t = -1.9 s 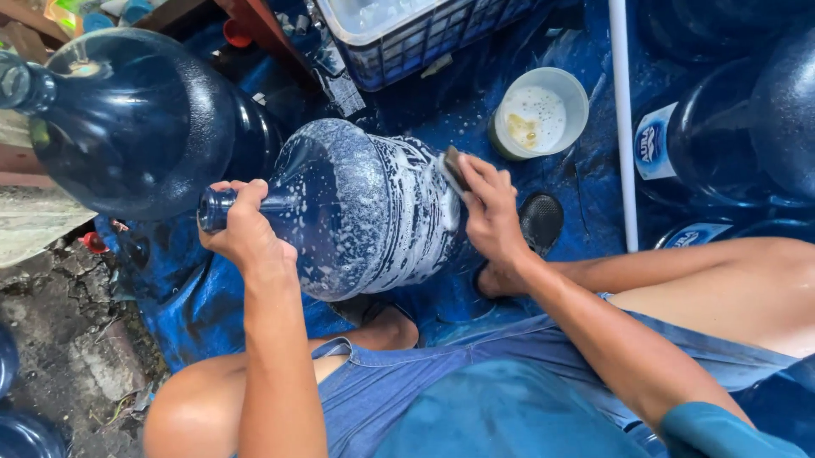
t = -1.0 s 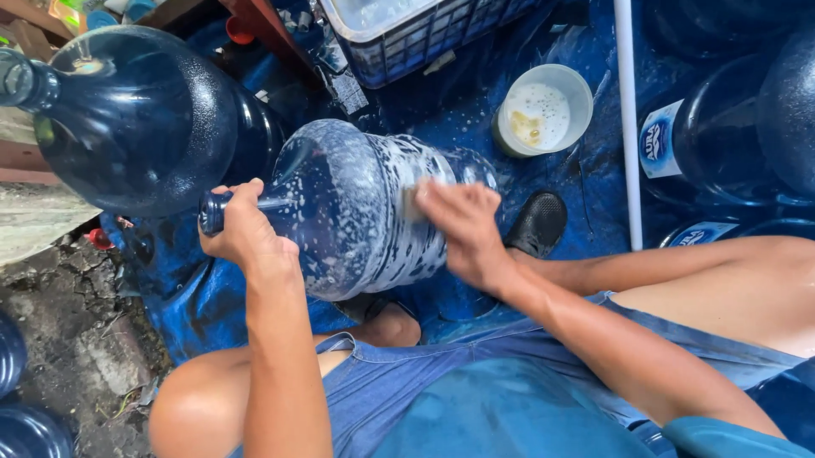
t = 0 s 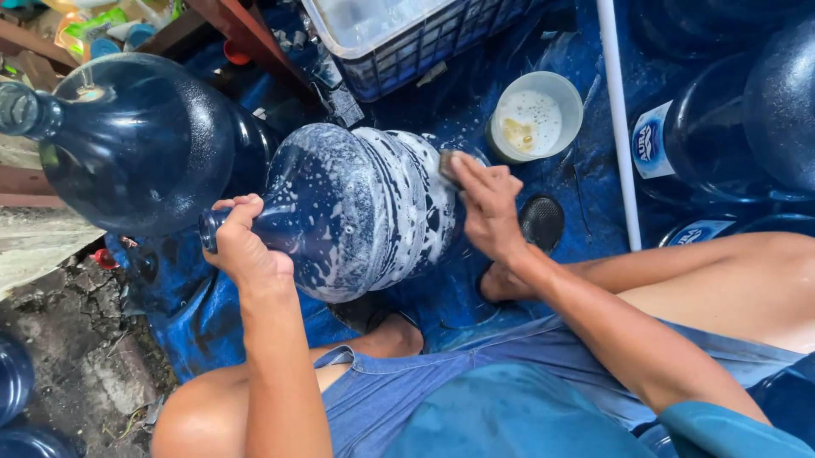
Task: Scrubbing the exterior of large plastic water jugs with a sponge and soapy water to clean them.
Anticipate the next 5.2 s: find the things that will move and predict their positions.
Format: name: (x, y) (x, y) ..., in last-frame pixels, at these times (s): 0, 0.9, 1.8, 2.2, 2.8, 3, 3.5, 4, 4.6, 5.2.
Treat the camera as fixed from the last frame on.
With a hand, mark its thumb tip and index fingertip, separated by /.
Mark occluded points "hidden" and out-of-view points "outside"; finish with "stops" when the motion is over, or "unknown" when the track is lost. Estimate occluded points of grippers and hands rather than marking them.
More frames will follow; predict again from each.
small gray-brown scrubbing sponge: (451, 168) (435, 177) (450, 162) (424, 159) (442, 179) (394, 218) (401, 232) (397, 176) (409, 169) (406, 149)
right hand: (468, 188)/(454, 164) (438, 203)/(441, 168) (472, 185)/(454, 156) (457, 172)/(425, 153) (473, 199)/(447, 174) (432, 229)/(395, 216) (411, 261)/(397, 230) (402, 211)/(397, 172) (414, 197)/(413, 158) (418, 167)/(411, 143)

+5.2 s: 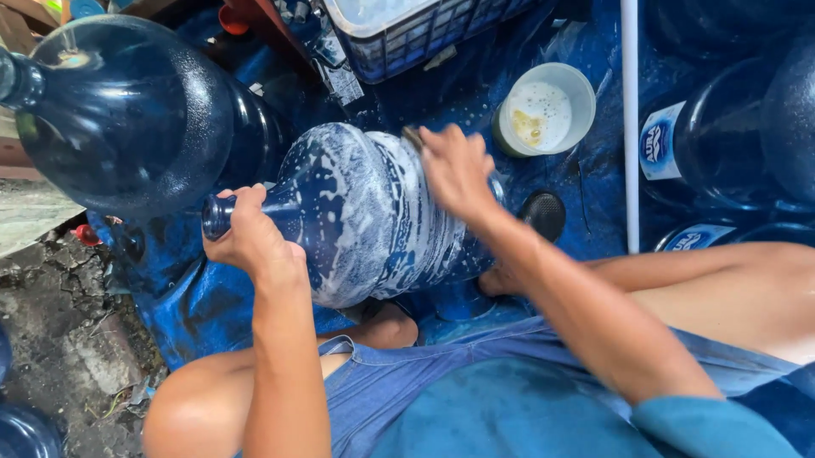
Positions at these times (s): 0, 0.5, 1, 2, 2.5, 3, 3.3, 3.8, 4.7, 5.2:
soapy blue plastic water jug: (363, 216) (386, 225) (370, 188) (366, 223) (368, 222) (366, 222) (368, 221) (367, 223) (375, 225) (376, 219)
small gray-brown scrubbing sponge: (414, 139) (422, 145) (451, 149) (438, 156) (425, 166) (410, 200) (428, 163) (431, 187) (415, 147) (435, 144)
left hand: (263, 188)/(239, 193) (306, 187)/(279, 181) (285, 188)/(248, 180) (265, 191)/(232, 198) (266, 186)/(238, 197) (254, 197)/(238, 206) (258, 188)/(236, 195) (262, 192)/(237, 196) (268, 190)/(244, 194) (278, 193)/(245, 201)
right hand: (425, 158)/(419, 133) (433, 144)/(425, 141) (460, 177)/(455, 140) (460, 178)/(439, 153) (452, 180)/(427, 161) (445, 219)/(417, 202) (444, 177)/(423, 156) (440, 202)/(439, 178) (425, 159)/(416, 141) (437, 162)/(437, 133)

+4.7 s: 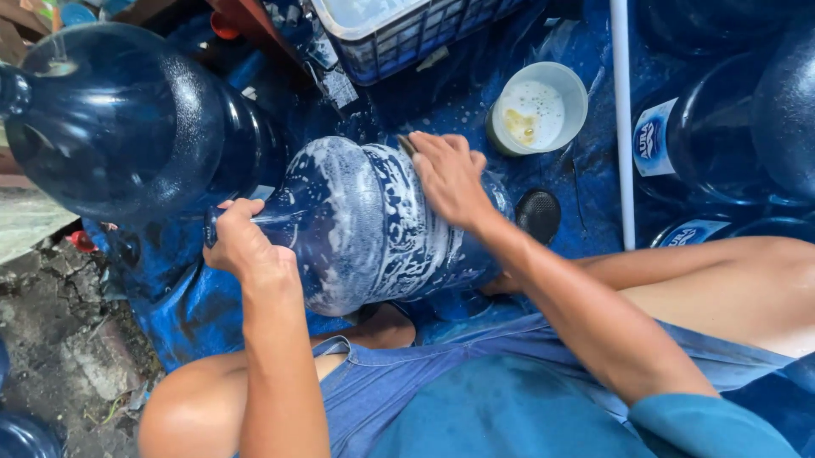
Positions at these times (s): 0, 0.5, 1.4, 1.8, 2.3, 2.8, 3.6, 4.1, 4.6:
soapy blue plastic water jug: (368, 225) (369, 219) (353, 199) (352, 204) (345, 217) (346, 218) (352, 218) (346, 194) (355, 244)
small gray-brown scrubbing sponge: (407, 146) (427, 143) (530, 125) (457, 113) (425, 163) (431, 201) (435, 164) (442, 167) (419, 193)
left hand: (259, 192)/(235, 196) (269, 194)/(236, 203) (235, 195)/(205, 195) (241, 200)/(219, 201) (258, 205)/(224, 207) (247, 203)/(213, 202) (247, 202)/(218, 195) (241, 201)/(204, 191) (248, 212)/(205, 236)
right hand: (417, 158)/(409, 140) (429, 161)/(430, 132) (532, 127)/(537, 124) (465, 122)/(456, 87) (428, 186)/(430, 157) (451, 228)/(432, 198) (455, 187)/(437, 157) (466, 185)/(447, 161) (458, 198)/(412, 188)

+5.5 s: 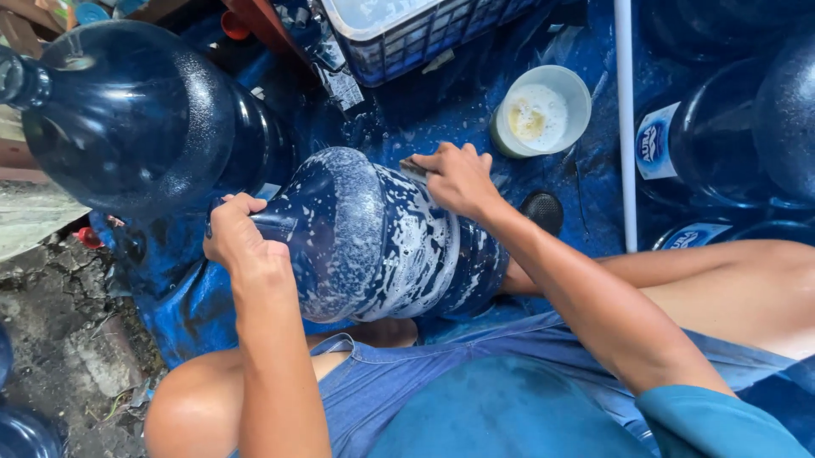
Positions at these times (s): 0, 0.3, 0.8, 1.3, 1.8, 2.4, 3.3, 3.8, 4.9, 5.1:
soapy blue plastic water jug: (367, 238) (361, 235) (360, 233) (360, 230) (359, 233) (354, 220) (356, 226) (356, 236) (360, 226) (355, 226)
small gray-brown scrubbing sponge: (414, 169) (447, 239) (416, 174) (404, 210) (412, 180) (419, 171) (401, 162) (427, 178) (439, 165) (450, 231)
left hand: (267, 201)/(236, 199) (277, 210)/(236, 206) (281, 211)/(247, 207) (265, 202)/(222, 209) (286, 219)/(250, 209) (288, 244)/(252, 220) (270, 188)/(238, 195) (272, 203)/(231, 202) (268, 199)/(230, 193) (259, 203)/(220, 197)
right hand: (438, 176)/(412, 160) (442, 260)/(453, 220) (430, 190)/(420, 163) (399, 243)/(406, 203) (421, 206)/(417, 177) (432, 201)/(421, 162) (412, 184)/(406, 147) (439, 200)/(435, 172) (456, 182)/(446, 155) (461, 253)/(455, 227)

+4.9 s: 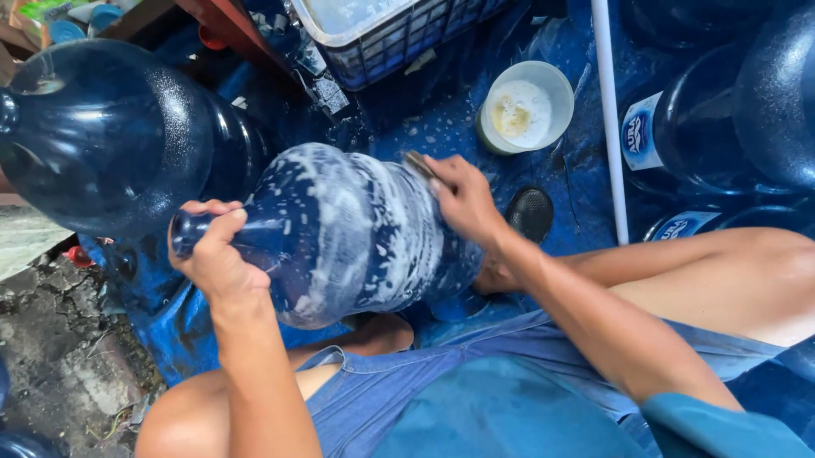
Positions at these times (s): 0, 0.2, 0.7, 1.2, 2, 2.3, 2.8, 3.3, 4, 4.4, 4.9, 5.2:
soapy blue plastic water jug: (341, 234) (337, 233) (337, 224) (330, 205) (326, 206) (331, 218) (330, 213) (330, 222) (330, 236) (329, 216) (330, 229) (327, 226)
small gray-brown scrubbing sponge: (419, 167) (432, 234) (421, 252) (522, 106) (435, 198) (412, 138) (448, 154) (426, 204) (436, 189) (440, 208) (432, 176) (428, 203)
left hand: (246, 213)/(205, 209) (237, 217)/(197, 213) (218, 219)/(184, 226) (216, 232)/(182, 219) (200, 200)/(177, 249) (233, 217)/(193, 221) (218, 217)/(183, 221) (220, 228)/(183, 226) (205, 217)/(177, 225) (218, 222)/(183, 224) (207, 202)/(175, 220) (206, 202)/(168, 222)
right hand: (437, 184)/(425, 157) (445, 255)/(437, 229) (455, 264)/(421, 244) (537, 116)/(528, 111) (432, 222)/(441, 191) (423, 155)/(419, 132) (455, 186)/(452, 156) (446, 224)/(428, 208) (459, 212)/(442, 194) (435, 236)/(437, 204) (439, 213)/(429, 179) (451, 224)/(430, 198)

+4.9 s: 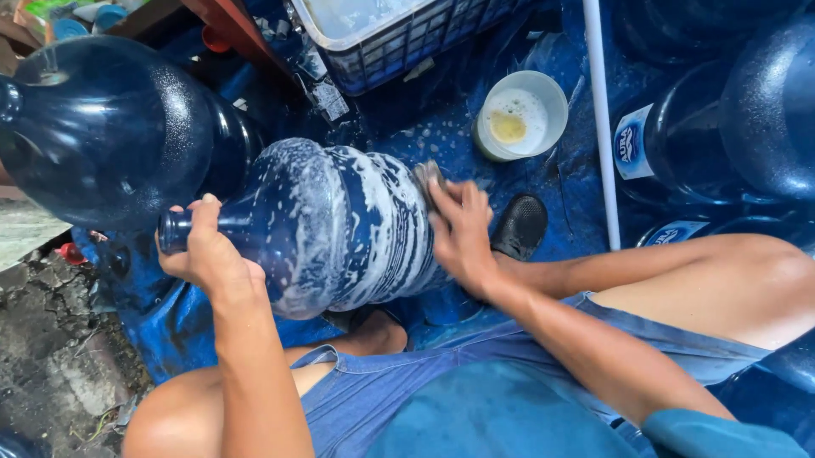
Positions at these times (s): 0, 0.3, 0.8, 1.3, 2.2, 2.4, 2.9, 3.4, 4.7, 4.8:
small gray-brown scrubbing sponge: (429, 179) (425, 206) (445, 190) (447, 211) (428, 177) (421, 164) (433, 180) (435, 186) (441, 181) (444, 181)
left hand: (206, 198)/(173, 215) (205, 198)/(166, 217) (203, 217)/(167, 234) (235, 221)/(190, 214) (223, 201)/(188, 203) (215, 208)/(181, 214) (209, 207)/(182, 217) (232, 213)/(187, 213) (207, 206)/(181, 221) (230, 209)/(192, 213)
right hand: (435, 216)/(426, 183) (447, 227)/(426, 200) (465, 220)/(445, 194) (442, 239)/(447, 205) (456, 192)/(426, 169) (450, 191)/(425, 164) (454, 214)/(438, 179) (439, 216)/(440, 184) (452, 212)/(444, 181) (455, 202)/(445, 176)

